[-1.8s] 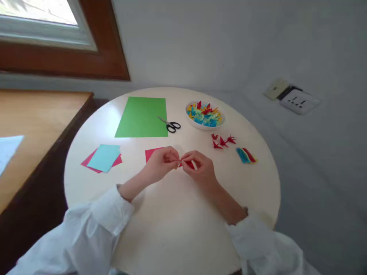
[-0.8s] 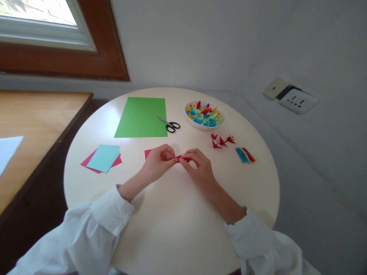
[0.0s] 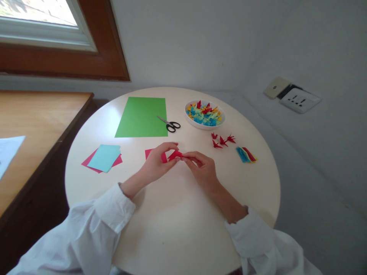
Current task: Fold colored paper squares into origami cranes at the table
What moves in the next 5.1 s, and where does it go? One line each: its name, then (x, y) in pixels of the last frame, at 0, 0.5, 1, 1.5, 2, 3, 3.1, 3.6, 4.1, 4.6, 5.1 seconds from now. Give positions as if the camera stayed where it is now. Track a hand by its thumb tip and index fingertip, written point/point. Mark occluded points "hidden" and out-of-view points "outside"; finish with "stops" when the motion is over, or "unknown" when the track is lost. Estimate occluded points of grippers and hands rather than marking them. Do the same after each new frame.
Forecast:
left hand: (178, 158)/(179, 151) (177, 157)/(178, 156) (177, 157)/(178, 156) (177, 157)/(177, 157) (178, 157)/(177, 158) (175, 156)/(175, 156) (175, 157)/(176, 156) (175, 156)/(175, 156) (175, 156)/(176, 156) (177, 158)/(177, 155) (180, 159)/(181, 154)

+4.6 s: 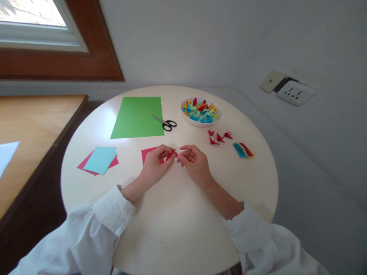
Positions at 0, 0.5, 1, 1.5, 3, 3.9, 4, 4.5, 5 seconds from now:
left hand: (174, 157)/(173, 154) (176, 158)/(177, 153) (176, 160)/(179, 153) (176, 154)/(176, 150) (174, 155)/(175, 157) (179, 155)/(175, 152) (179, 156)/(175, 151) (177, 153)/(173, 150) (174, 150)/(171, 146)

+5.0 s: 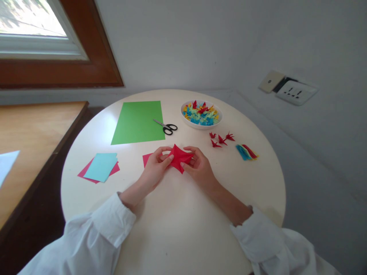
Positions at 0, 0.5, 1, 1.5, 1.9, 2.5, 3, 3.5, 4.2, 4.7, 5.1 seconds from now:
left hand: (176, 155)/(173, 150) (175, 155)/(174, 149) (176, 154)/(175, 152) (175, 154)/(175, 151) (176, 154)/(174, 152) (177, 156)/(176, 157) (176, 153)/(173, 154) (176, 160)/(177, 157) (178, 162)/(176, 160) stops
right hand: (181, 164)/(184, 150) (181, 163)/(185, 150) (188, 153)/(186, 151) (188, 153)/(186, 150) (190, 152)/(188, 149) (186, 155)/(184, 150) (184, 158)/(183, 156) (184, 158)/(184, 157) (180, 162)/(185, 156) (180, 164)/(186, 159) (184, 159)/(185, 156)

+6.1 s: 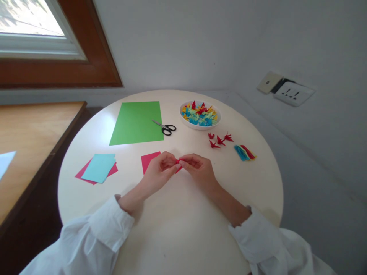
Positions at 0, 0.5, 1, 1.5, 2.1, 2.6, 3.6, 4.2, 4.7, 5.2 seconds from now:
partly folded red origami paper: (178, 165) (178, 163) (177, 164) (178, 160) (178, 157) (178, 160) (179, 159) (178, 160) (177, 163) (176, 165)
right hand: (180, 162)/(179, 161) (178, 164)/(181, 156) (180, 163)/(183, 151) (183, 160)/(180, 156) (181, 161)/(179, 158) (182, 162)/(180, 164) (179, 164)/(183, 162) (179, 164)/(183, 160) (174, 169)/(177, 168) (173, 170)/(175, 171)

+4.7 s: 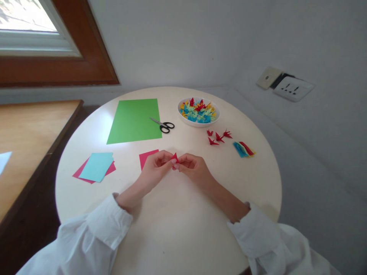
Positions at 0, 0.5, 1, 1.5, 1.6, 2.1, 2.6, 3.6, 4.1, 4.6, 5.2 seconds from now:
left hand: (179, 160)/(176, 162) (180, 161)/(175, 163) (178, 160)/(175, 166) (180, 160)/(175, 153) (180, 160)/(174, 153) (179, 159)/(173, 154) (179, 160)/(172, 154) (179, 163)/(177, 161) (178, 160)/(170, 158) (176, 161)/(175, 159) (175, 161)/(176, 158)
right hand: (172, 166)/(175, 166) (171, 168)/(174, 168) (171, 168)/(174, 171) (178, 160)/(181, 157) (177, 161)/(180, 156) (178, 160)/(178, 155) (177, 161)/(179, 158) (179, 162)/(181, 161) (179, 161)/(185, 158) (178, 160)/(180, 156) (179, 161)/(175, 152)

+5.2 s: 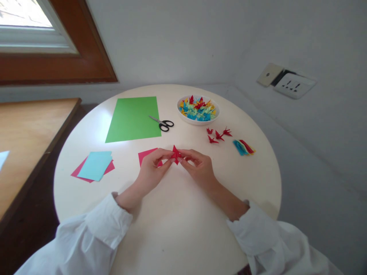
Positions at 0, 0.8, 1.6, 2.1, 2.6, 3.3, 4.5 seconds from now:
partly folded red origami paper: (176, 155) (176, 154) (175, 157) (176, 156) (180, 163) (179, 165) (159, 166)
left hand: (175, 160)/(175, 157) (173, 160)/(176, 157) (172, 159)/(174, 159) (177, 159)/(175, 156) (182, 168)/(180, 172) (182, 163)/(178, 172) (157, 171)/(160, 165)
right hand: (178, 160)/(175, 151) (179, 160)/(178, 158) (177, 159)/(176, 156) (177, 159)/(177, 160) (180, 157)/(186, 163) (178, 158)/(185, 167) (200, 160)/(202, 172)

